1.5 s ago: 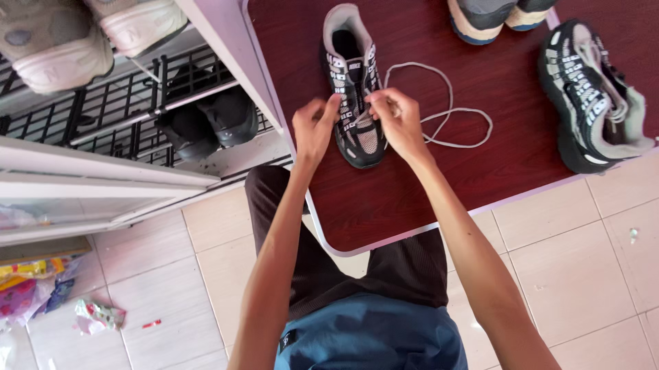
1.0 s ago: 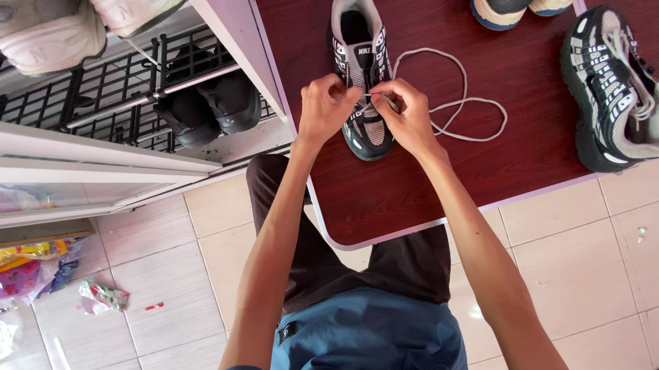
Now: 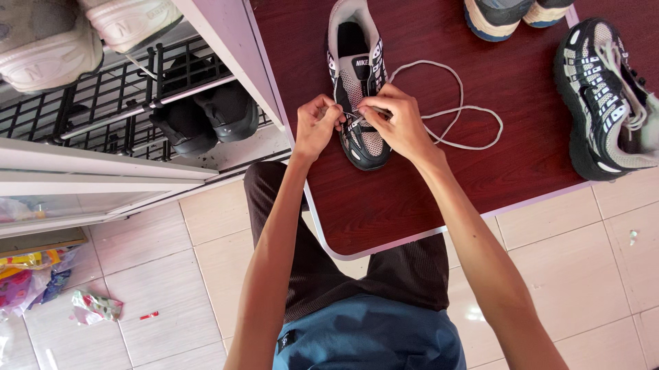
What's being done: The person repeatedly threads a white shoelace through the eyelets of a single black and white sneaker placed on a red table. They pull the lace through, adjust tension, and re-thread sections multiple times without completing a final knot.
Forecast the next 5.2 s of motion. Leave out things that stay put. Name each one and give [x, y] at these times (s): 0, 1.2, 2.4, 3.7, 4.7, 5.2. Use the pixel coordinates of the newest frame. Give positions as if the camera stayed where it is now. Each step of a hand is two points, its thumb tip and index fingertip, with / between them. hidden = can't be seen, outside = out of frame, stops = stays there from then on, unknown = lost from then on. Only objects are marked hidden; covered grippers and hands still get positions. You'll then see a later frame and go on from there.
white shoelace: [407, 109] [408, 108] [397, 107] [386, 104] stops
left hand: [339, 105]/[341, 112] [342, 118]/[341, 109] [340, 127]/[337, 112] [326, 120]/[331, 115] [314, 134]/[318, 128] [341, 123]/[339, 115]
right hand: [360, 111]/[359, 105] [366, 112]/[367, 103] [330, 113]/[333, 113] [375, 127]/[396, 128] stops

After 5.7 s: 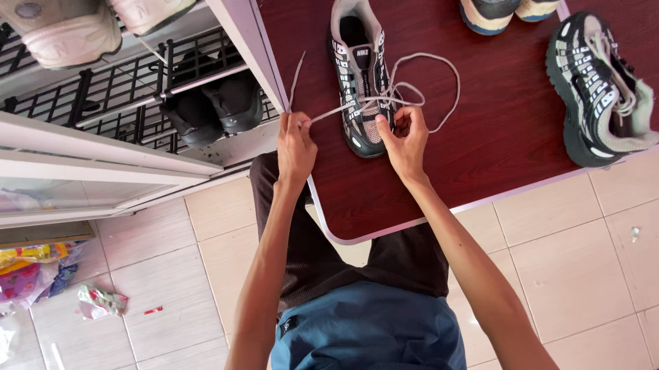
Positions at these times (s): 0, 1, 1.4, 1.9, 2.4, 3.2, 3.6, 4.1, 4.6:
black and white sneaker: [360, 78] [363, 77] [356, 80] [333, 81] [319, 89] [330, 93] [325, 96] stops
white shoelace: [383, 99] [381, 99] [371, 101] [348, 106] [332, 113] [342, 112] [335, 116] stops
left hand: [304, 126]/[306, 123] [346, 113]/[341, 102] [319, 123]/[321, 119] [320, 120]/[311, 107] [308, 124]/[302, 117] [321, 125]/[317, 120] [292, 130]/[290, 127] [291, 123]/[293, 119] [312, 124]/[310, 118]
right hand: [378, 117]/[396, 121] [380, 116]/[396, 119] [374, 118]/[392, 121] [353, 122]/[366, 121] [340, 129]/[358, 126] [346, 134]/[358, 125] stops

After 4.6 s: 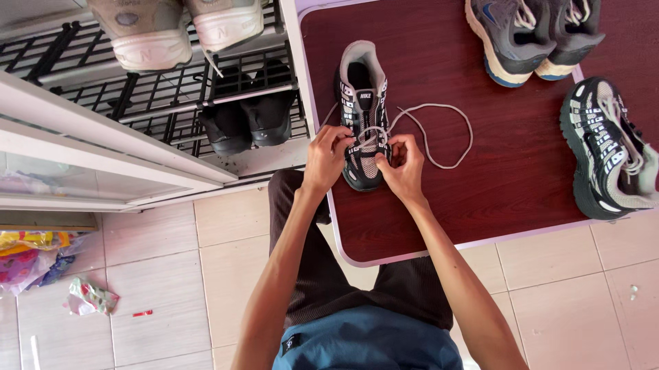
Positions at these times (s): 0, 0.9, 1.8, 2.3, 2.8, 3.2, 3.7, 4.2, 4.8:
black and white sneaker: [362, 117] [363, 114] [360, 112] [365, 113] [362, 116] [365, 117] [356, 114] [359, 113] [385, 108]
white shoelace: [371, 138] [370, 139] [368, 138] [370, 138] [367, 141] [366, 142] [354, 137] [350, 132] [370, 131]
left hand: [347, 138]/[347, 132] [334, 140]/[343, 129] [342, 139]/[344, 135] [338, 137]/[342, 132] [343, 141]/[355, 132] [325, 140]/[327, 133] [313, 143]/[307, 138] [315, 140]/[311, 140] [318, 125]/[322, 121]
right hand: [378, 154]/[391, 145] [376, 154]/[388, 142] [382, 141]/[382, 131] [391, 137]/[391, 131] [384, 141]/[377, 130] [388, 142]/[383, 132] [357, 129]/[355, 125] [348, 127]/[370, 116] [380, 116]/[393, 114]

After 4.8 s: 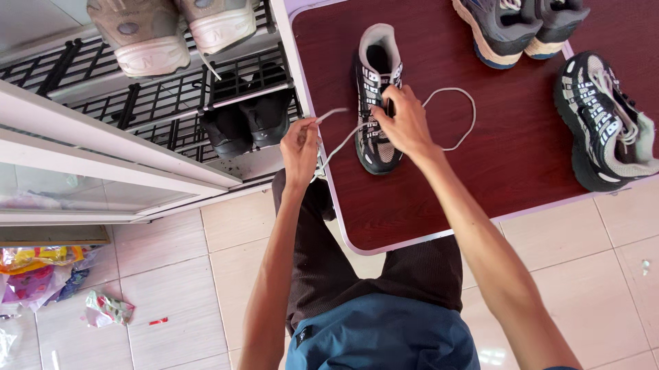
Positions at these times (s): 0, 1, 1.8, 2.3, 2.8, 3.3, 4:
white shoelace: [366, 124] [374, 130] [393, 126] [384, 130] [398, 121] [388, 126] [388, 123]
left hand: [314, 123]/[318, 120] [357, 146]/[361, 138] [358, 142]/[359, 133] [372, 114]/[376, 106] [386, 114]/[385, 101] [384, 107]/[381, 101] [385, 103]/[384, 98]
right hand: [373, 109]/[386, 105] [395, 110]/[397, 97] [467, 99]/[466, 90] [400, 108]/[394, 107] [404, 111]/[400, 108] [395, 119]/[395, 120] [392, 117]/[394, 119]

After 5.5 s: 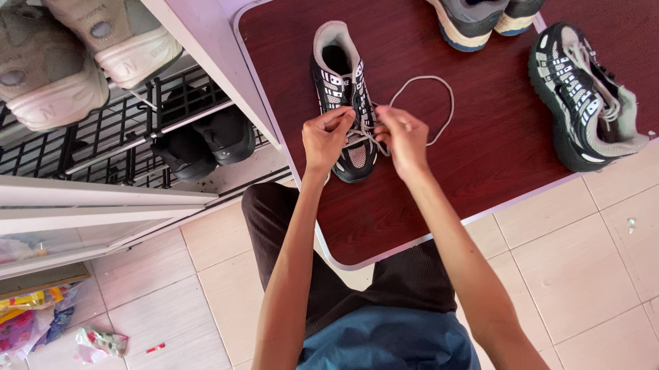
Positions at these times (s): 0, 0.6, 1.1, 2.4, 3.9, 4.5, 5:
white shoelace: [364, 135] [357, 138] [361, 137] [351, 130] [357, 131] [354, 125] [356, 122]
left hand: [351, 113]/[350, 106] [352, 113]/[354, 108] [317, 108]/[321, 101] [332, 124]/[319, 111] [330, 131]/[323, 111] [331, 133]/[322, 112] [327, 131]/[321, 118]
right hand: [381, 112]/[378, 110] [364, 121]/[367, 119] [368, 108]/[370, 107] [354, 104]/[355, 96] [360, 107]/[362, 103] stops

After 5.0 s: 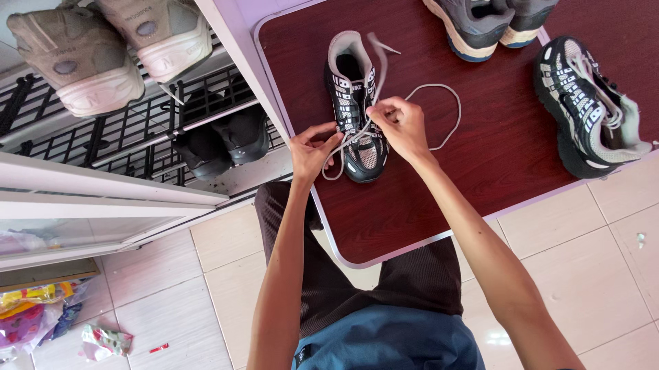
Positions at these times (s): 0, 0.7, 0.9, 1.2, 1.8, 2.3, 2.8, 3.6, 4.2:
left hand: [339, 136]/[333, 124] [340, 136]/[336, 126] [339, 136]/[335, 126] [341, 136]/[334, 126] [342, 134]/[334, 126] [342, 134]/[334, 126] [344, 134]/[335, 126] [350, 137]/[334, 128] [357, 142]/[334, 128]
right hand: [371, 111]/[373, 108] [371, 109]/[372, 110] [391, 97]/[390, 96] [368, 112]/[370, 112] [370, 112]/[372, 112] [373, 112]/[372, 111] [380, 104]/[379, 104] [372, 106]/[373, 106] [369, 104]/[372, 98]

